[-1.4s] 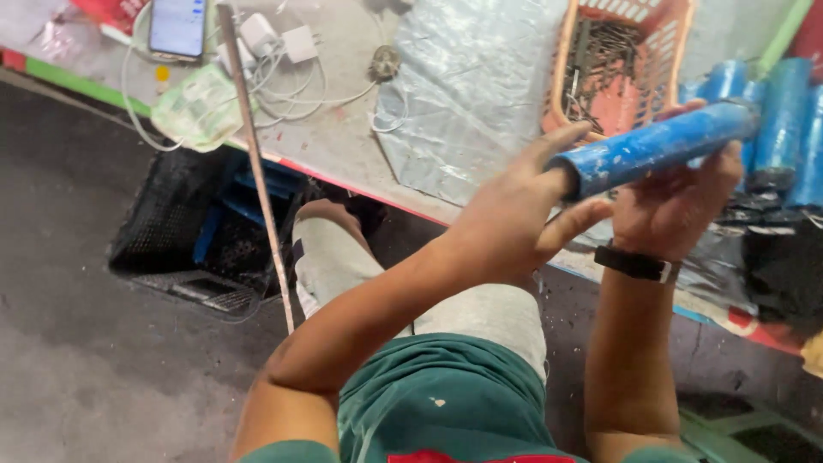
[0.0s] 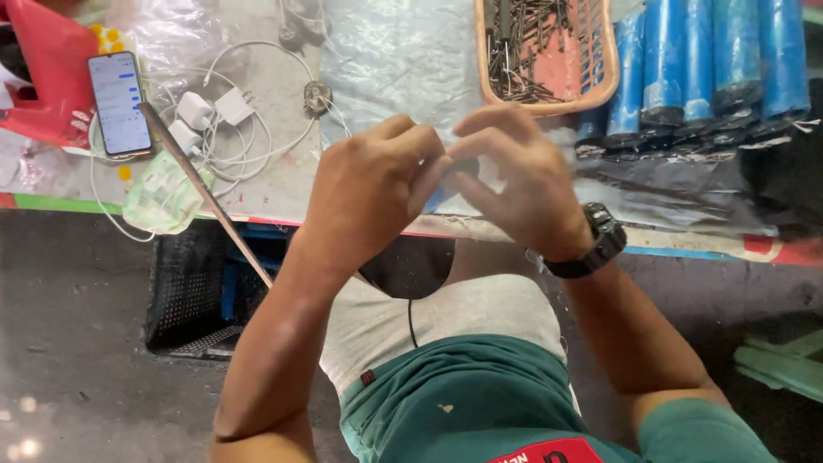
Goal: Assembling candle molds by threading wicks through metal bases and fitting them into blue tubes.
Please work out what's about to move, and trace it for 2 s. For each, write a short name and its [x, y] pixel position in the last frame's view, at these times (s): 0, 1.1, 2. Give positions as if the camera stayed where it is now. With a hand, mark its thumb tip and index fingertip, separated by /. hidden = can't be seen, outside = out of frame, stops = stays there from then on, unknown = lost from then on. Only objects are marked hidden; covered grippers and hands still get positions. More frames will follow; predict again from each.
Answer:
blue tube candle mold: [450, 177] [455, 169] [461, 163]
left hand: [449, 157]/[425, 165] [463, 142]/[457, 145] [455, 126]/[450, 138]
right hand: [446, 167]/[454, 156] [458, 145]/[469, 150] [475, 151]/[484, 161]

